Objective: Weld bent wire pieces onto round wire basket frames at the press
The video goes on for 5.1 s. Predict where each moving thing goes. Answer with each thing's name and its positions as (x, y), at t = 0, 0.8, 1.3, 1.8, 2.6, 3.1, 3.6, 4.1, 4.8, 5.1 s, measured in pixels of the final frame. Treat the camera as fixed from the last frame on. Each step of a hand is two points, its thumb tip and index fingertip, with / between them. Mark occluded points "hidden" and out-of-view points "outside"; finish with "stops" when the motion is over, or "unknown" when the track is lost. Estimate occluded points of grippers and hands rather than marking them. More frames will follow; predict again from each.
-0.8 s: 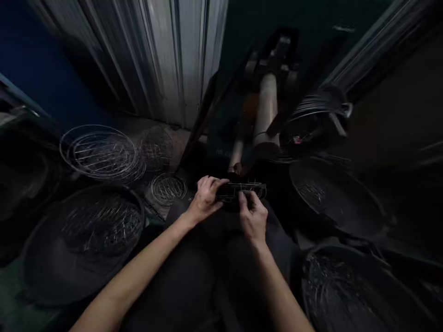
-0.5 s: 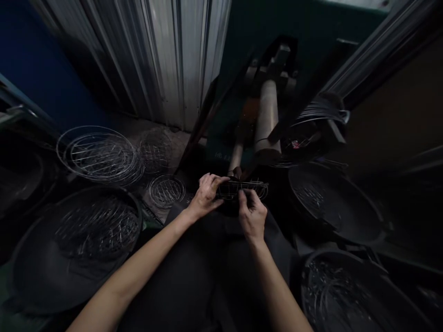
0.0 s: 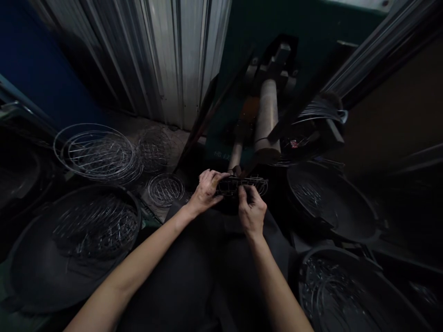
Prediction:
round wire basket frame: (239, 185) (241, 232) (236, 230) (249, 219) (235, 198) (238, 188) (236, 183) (237, 184) (234, 229) (233, 226)
small bent wire piece: hidden hidden hidden (266, 238) (241, 198) (242, 187) (242, 183) (244, 186) hidden hidden
left hand: (221, 193)/(229, 175) (233, 237)/(242, 211) (219, 235)/(217, 210) (232, 225)/(241, 205) (223, 204)/(229, 188) (222, 194)/(230, 179) (223, 190)/(230, 175) (223, 191)/(229, 175) (217, 242)/(207, 207) (218, 233)/(214, 207)
right hand: (241, 188)/(238, 191) (304, 278)/(304, 275) (317, 284)/(320, 286) (272, 238)/(269, 240) (240, 200)/(238, 205) (241, 192)/(239, 195) (241, 188)/(238, 191) (246, 193)/(244, 191) (300, 282)/(301, 282) (318, 293)/(322, 300)

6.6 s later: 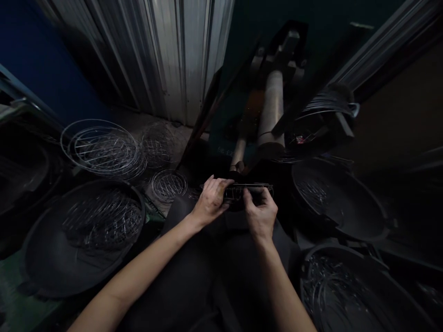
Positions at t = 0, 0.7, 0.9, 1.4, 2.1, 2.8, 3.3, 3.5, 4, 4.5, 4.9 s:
round wire basket frame: (239, 193) (241, 183) (240, 183) (239, 185) (239, 185) (238, 182) (241, 230) (240, 232) (240, 230) (250, 214) (240, 203)
small bent wire piece: (246, 189) (246, 178) (245, 178) (245, 180) (246, 180) hidden hidden hidden hidden hidden hidden
small bent wire piece: hidden hidden hidden hidden hidden hidden hidden hidden hidden (266, 232) (247, 202)
left hand: (227, 201)/(234, 183) (226, 191)/(234, 173) (225, 190)/(233, 173) (226, 193)/(233, 175) (227, 193)/(234, 175) (225, 190)/(232, 172) (232, 241)/(248, 212) (221, 238)/(226, 204) (219, 230)/(229, 208) (231, 221)/(241, 200) (227, 212)/(236, 194)
right hand: (246, 189)/(247, 193) (244, 179)/(245, 183) (243, 178)/(245, 183) (244, 181)/(245, 185) (244, 180)/(246, 185) (254, 192)/(258, 188) (300, 279)/(302, 278) (304, 279)/(307, 280) (347, 301)/(349, 301) (272, 230)/(268, 232) (246, 203)/(246, 207)

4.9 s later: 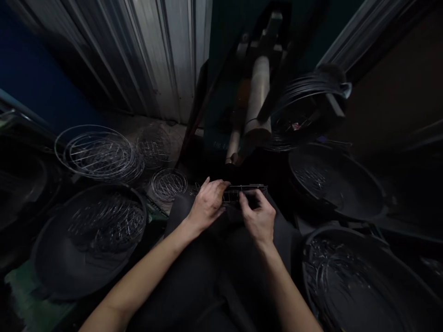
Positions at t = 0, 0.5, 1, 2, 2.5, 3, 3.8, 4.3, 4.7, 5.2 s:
round wire basket frame: (235, 194) (233, 180) (232, 172) (238, 216) (238, 219) (237, 224) (241, 209) (234, 195) (230, 188) (230, 177)
small bent wire piece: (242, 192) (239, 176) (238, 170) hidden hidden hidden hidden hidden hidden hidden
small bent wire piece: hidden hidden hidden hidden hidden hidden (269, 275) (245, 195) (240, 183) (240, 174)
left hand: (224, 204)/(231, 185) (223, 189)/(228, 172) (221, 181)/(227, 164) (234, 223)/(238, 194) (224, 222)/(221, 202) (230, 241)/(230, 203) (228, 214)/(233, 193) (223, 202)/(233, 185) (220, 195)/(227, 178) (220, 186)/(229, 168)
right hand: (241, 193)/(241, 197) (238, 178)/(239, 183) (237, 170)/(238, 174) (304, 263)/(307, 264) (324, 265)/(328, 267) (325, 272)/(318, 263) (275, 278)/(270, 273) (243, 195)/(242, 199) (239, 185)/(239, 190) (238, 175)/(240, 181)

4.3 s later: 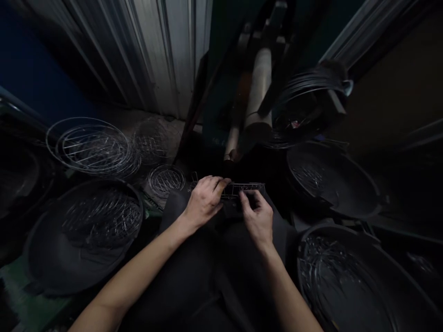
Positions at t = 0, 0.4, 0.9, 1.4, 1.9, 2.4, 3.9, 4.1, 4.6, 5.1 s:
round wire basket frame: (232, 192) (227, 185) (227, 173) (226, 169) (232, 185) (229, 224) (231, 190) (226, 179) (226, 172) (230, 167)
small bent wire piece: (242, 192) (237, 180) (238, 171) (235, 165) hidden hidden hidden hidden hidden hidden
small bent wire piece: hidden hidden hidden hidden hidden hidden (238, 185) (235, 176) (236, 167) (236, 166)
left hand: (220, 199)/(230, 182) (217, 192)/(225, 175) (218, 183)/(226, 165) (217, 176)/(225, 160) (221, 191)/(228, 170) (216, 227)/(214, 190) (214, 194)/(231, 178) (210, 182)/(228, 167) (214, 171)/(231, 156) (218, 167)/(229, 156)
right hand: (240, 192)/(240, 196) (236, 182)/(237, 187) (236, 172)/(237, 179) (235, 167)/(236, 173) (304, 220)/(304, 218) (303, 267)/(307, 275) (237, 188)/(235, 192) (233, 178)/(232, 182) (235, 170)/(233, 174) (236, 169)/(231, 172)

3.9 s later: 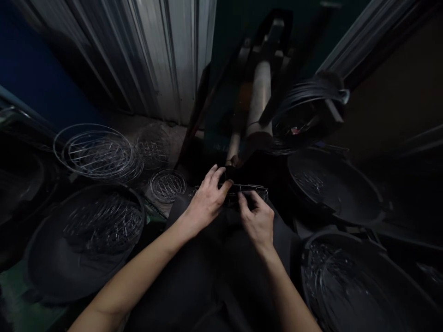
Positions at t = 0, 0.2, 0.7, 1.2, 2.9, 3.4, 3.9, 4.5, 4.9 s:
round wire basket frame: (234, 196) (229, 185) (229, 177) (232, 173) (227, 274) (244, 243) (238, 254) (236, 250) (236, 248)
small bent wire piece: (241, 190) (237, 181) (238, 172) (239, 171) hidden hidden hidden hidden hidden
left hand: (216, 199)/(233, 183) (213, 187)/(230, 173) (216, 176)/(233, 162) (221, 172)/(231, 162) (204, 237)/(190, 214) (212, 231)/(196, 205) (202, 203)/(204, 196) (209, 228)/(212, 216) (209, 217)/(209, 208)
right hand: (239, 194)/(237, 197) (236, 184)/(234, 187) (237, 175)/(235, 179) (238, 174)/(234, 177) (359, 219)/(352, 220) (336, 182)/(334, 185) (307, 262)/(290, 249) (240, 299)/(232, 285) (279, 249)/(280, 250)

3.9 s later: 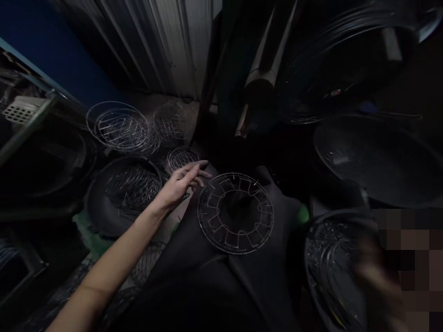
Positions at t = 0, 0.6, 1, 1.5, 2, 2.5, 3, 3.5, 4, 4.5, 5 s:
round wire basket frame: (235, 213) (234, 210) (235, 208) (239, 210) (237, 209) (238, 210) (237, 211) (237, 211) (237, 210) (244, 209) (238, 210)
left hand: (200, 164)/(207, 162) (211, 191)/(215, 182) (211, 182)/(212, 175) (224, 179)/(228, 170) (224, 177)/(228, 177) (225, 180)/(224, 174) (223, 174)/(222, 157) (197, 188)/(196, 173) (217, 199)/(207, 173) (218, 202)/(206, 170) (212, 208)/(200, 173)
right hand: (303, 224)/(287, 212) (232, 246)/(227, 236) (279, 214)/(282, 217) (274, 208)/(278, 217) (276, 207)/(277, 211) (272, 205)/(277, 208) (298, 217)/(302, 219) (289, 245)/(297, 247) (294, 244)/(298, 244) (292, 233)/(292, 230) (274, 226)/(285, 207)

